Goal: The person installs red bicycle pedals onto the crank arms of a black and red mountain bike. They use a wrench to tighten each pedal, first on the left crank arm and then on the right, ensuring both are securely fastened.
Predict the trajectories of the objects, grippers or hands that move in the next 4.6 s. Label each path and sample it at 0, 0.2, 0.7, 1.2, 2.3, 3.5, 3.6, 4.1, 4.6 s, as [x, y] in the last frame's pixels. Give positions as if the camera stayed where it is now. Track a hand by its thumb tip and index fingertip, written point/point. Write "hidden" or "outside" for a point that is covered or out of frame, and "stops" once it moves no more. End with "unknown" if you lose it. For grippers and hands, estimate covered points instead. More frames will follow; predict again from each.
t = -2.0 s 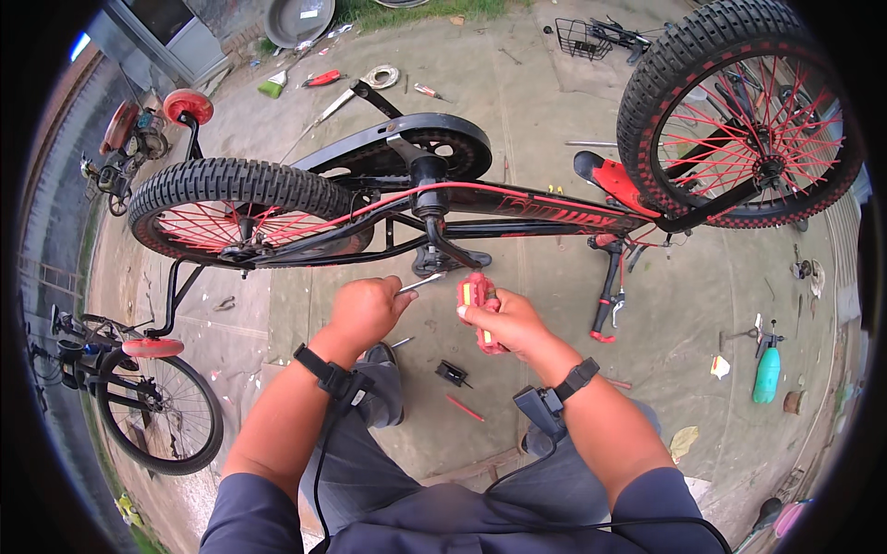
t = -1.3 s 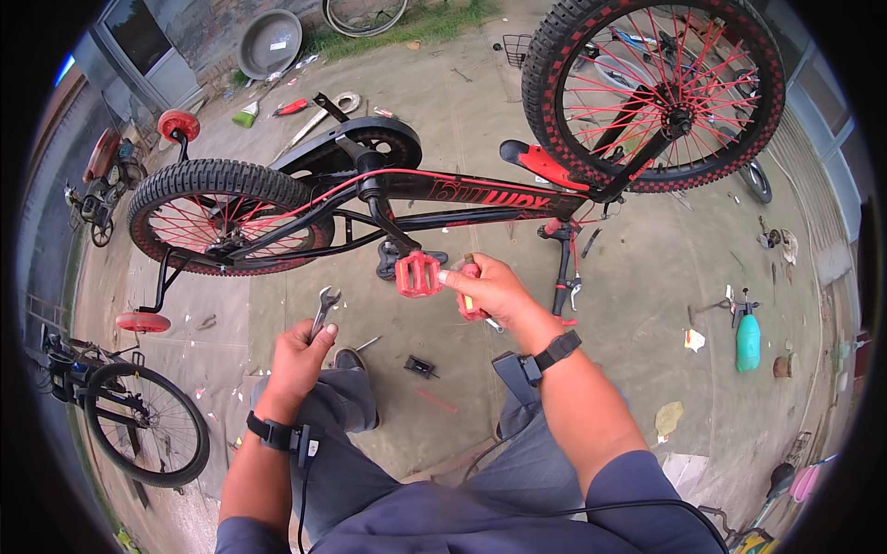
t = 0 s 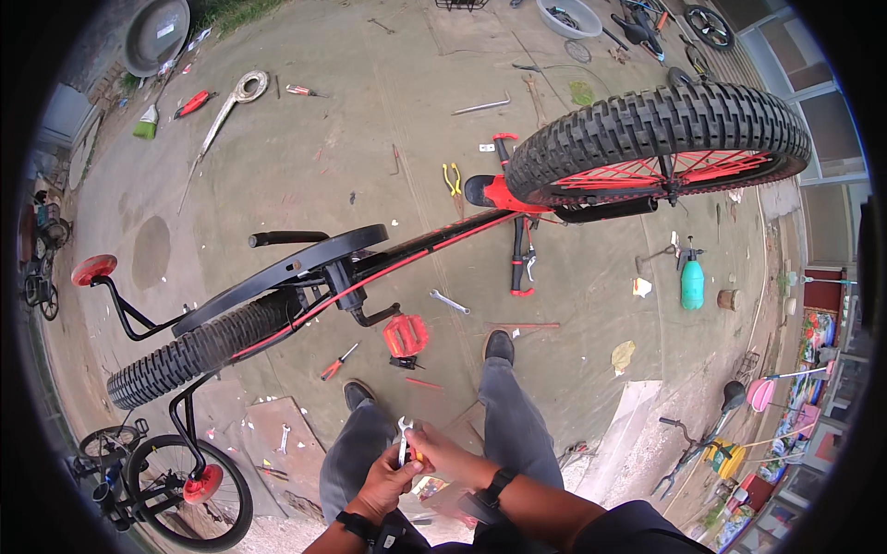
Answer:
silver combination wrench: [403, 443] [394, 448] [378, 431] [380, 425] [741, 333] [761, 94] [753, 90] [674, 14] outside
red pedal with yellow reflector: [417, 450] [412, 460] [390, 446] [389, 442] [740, 356] [766, 102] [758, 97] [681, 16] outside
wooden folding stool with red woven seat: [441, 492] [441, 492] [494, 487] [505, 484] [711, 448] [801, 115] [791, 88] outside outside
left hand: [419, 462]/[418, 448] [409, 469]/[407, 454] [389, 452]/[386, 445] [391, 449]/[384, 434] [752, 374]/[728, 342] [779, 107]/[753, 98] [771, 101]/[746, 96] [698, 15]/[672, 25] outside/[606, 6]
right hand: [407, 434]/[406, 438] [478, 402]/[475, 396] [493, 450]/[491, 443] [469, 464]/[472, 468] [697, 471]/[687, 485] [780, 135]/[782, 142] [770, 105]/[771, 110] outside outside

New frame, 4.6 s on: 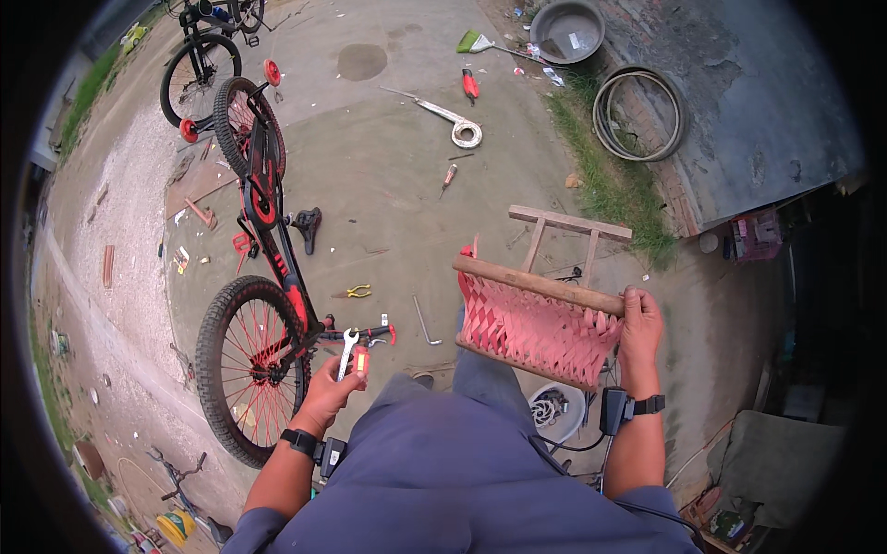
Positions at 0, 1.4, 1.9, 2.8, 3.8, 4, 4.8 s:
silver combination wrench: [345, 356] [322, 227] [367, 210] [369, 228] [354, 222] [338, 226] [322, 209]
red pedal with yellow reflector: [360, 363] [332, 217] [374, 198] [373, 216] [359, 212] [343, 216] [325, 198]
wooden folding stool with red woven seat: [543, 302] [336, 139] [343, 156] [386, 191] [408, 194] [407, 197] [363, 199]
left hand: [362, 373]/[356, 363] [329, 211]/[335, 225] [369, 194]/[377, 206] [371, 214]/[377, 223] [357, 209]/[361, 219] [342, 213]/[345, 222] [335, 189]/[323, 211]
right hand: [628, 290]/[620, 297] [347, 114]/[353, 117] [343, 141]/[350, 143] [365, 174]/[370, 172] [390, 184]/[401, 177] [391, 188]/[400, 180] [319, 193]/[313, 203]

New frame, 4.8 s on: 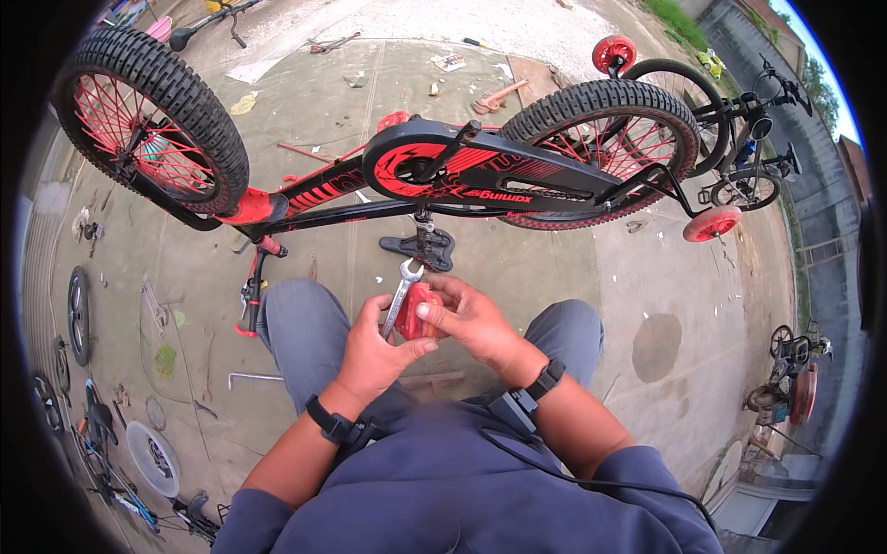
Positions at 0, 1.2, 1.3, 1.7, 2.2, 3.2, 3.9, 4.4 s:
silver combination wrench: [398, 301] [402, 202] [404, 195] [403, 188] [406, 187] [403, 190] [402, 189] [409, 196]
red pedal with yellow reflector: [419, 312] [466, 209] [468, 203] stops
left hand: [430, 339]/[396, 300] [449, 240]/[415, 215] [451, 235]/[417, 209] [457, 231]/[418, 204] [460, 231]/[421, 201] [455, 234]/[413, 206] [450, 228]/[415, 204] [445, 223]/[424, 210]
right hand: [424, 305]/[422, 281] [489, 181]/[475, 177] [491, 175]/[477, 171] [490, 168]/[477, 165] [492, 169]/[480, 165] [488, 171]/[475, 167] [487, 176]/[465, 184] [483, 178]/[468, 183]

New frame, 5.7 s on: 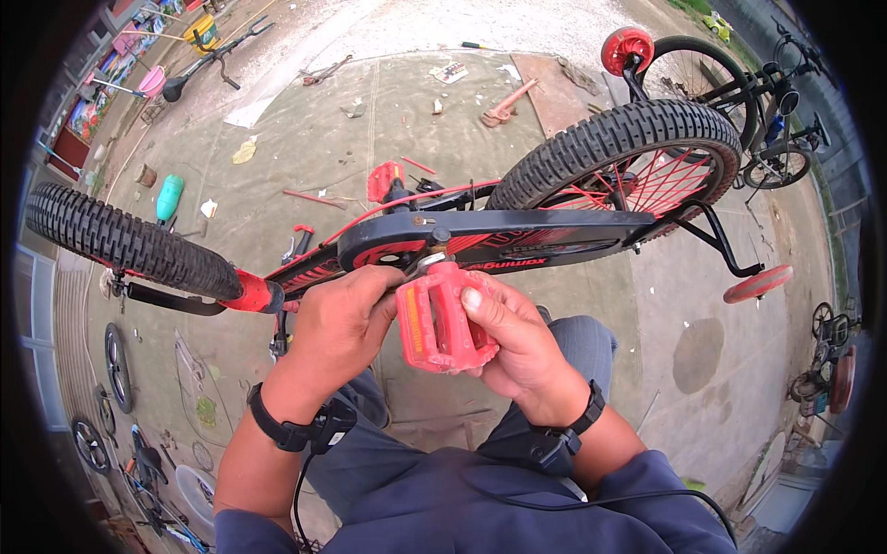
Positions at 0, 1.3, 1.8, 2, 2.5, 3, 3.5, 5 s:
silver combination wrench: [410, 273] hidden [370, 278] [381, 264] [410, 267] [391, 279] [373, 292] [362, 317]
red pedal with yellow reflector: [446, 320] [445, 319] [441, 319] [442, 319] [436, 322] [434, 324] [434, 325] [434, 385]
left hand: [403, 304]/[403, 282] [449, 310]/[449, 284] [331, 298]/[355, 264] [330, 285]/[352, 256] [403, 312]/[407, 284] [411, 326]/[407, 305] [380, 313]/[378, 295] [400, 349]/[414, 324]
right hand: [472, 283]/[438, 286] [472, 288]/[430, 279] [470, 283]/[430, 282] [470, 281]/[430, 283] [466, 283]/[428, 288] [465, 291]/[428, 292] [463, 288]/[425, 287] [447, 387]/[435, 344]

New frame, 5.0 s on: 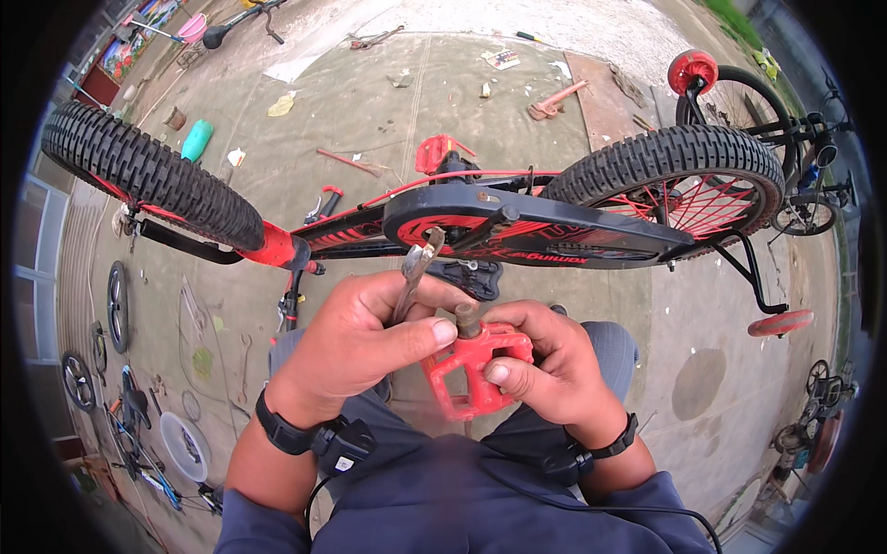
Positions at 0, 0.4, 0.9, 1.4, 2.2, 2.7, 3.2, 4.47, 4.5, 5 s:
silver combination wrench: [409, 288] [420, 295] [421, 296] [423, 299] [424, 307] [425, 307] [424, 306] [416, 279] [418, 278] [415, 285]
red pedal with yellow reflector: [474, 371] [478, 392] [478, 394] [477, 395] [481, 394] [484, 396] [482, 397] [492, 307] stops
left hand: [447, 328]/[462, 304] [454, 335]/[475, 323] [465, 342]/[467, 325] [462, 346]/[462, 321] [456, 341]/[473, 318] [456, 341]/[476, 322] [458, 349]/[465, 320] [429, 272]/[463, 278] [429, 272]/[462, 278] [422, 279]/[458, 281]
right hand: [487, 374]/[478, 328] [506, 371]/[465, 345] [504, 375]/[465, 346] [504, 378]/[466, 346] [509, 373]/[466, 343] [512, 372]/[466, 343] [508, 376]/[465, 346] [521, 281]/[487, 269] [521, 281]/[487, 268] [530, 277]/[479, 258]

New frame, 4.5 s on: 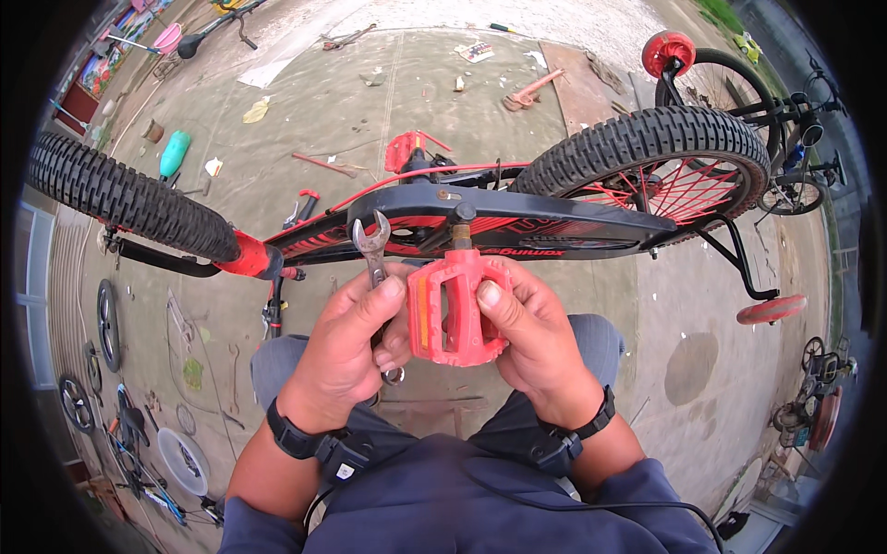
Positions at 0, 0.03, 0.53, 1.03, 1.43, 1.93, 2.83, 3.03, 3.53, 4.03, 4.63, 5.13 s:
silver combination wrench: [378, 284] [380, 283] [379, 291] [390, 283] [395, 260] [410, 253] [377, 228] [402, 264] [429, 252] [381, 246] [412, 255] [430, 252]
left hand: [390, 277]/[427, 281] [390, 277]/[427, 280] [385, 283]/[423, 284] [389, 304]/[406, 280] [376, 277]/[392, 251] [396, 269]/[413, 247] [343, 249]/[360, 221] [384, 280]/[392, 257] [423, 279]/[428, 255] [355, 260]/[368, 237] [413, 273]/[412, 254] [426, 279]/[429, 256]
right hand: [486, 281]/[453, 269] [486, 281]/[453, 268] [495, 276]/[444, 258] [495, 279]/[437, 256] [490, 279]/[439, 258] [492, 276]/[439, 257] [494, 274]/[435, 257] [491, 276]/[433, 261] [493, 277]/[437, 262] [494, 275]/[437, 262] [501, 281]/[437, 266] [493, 280]/[434, 268]

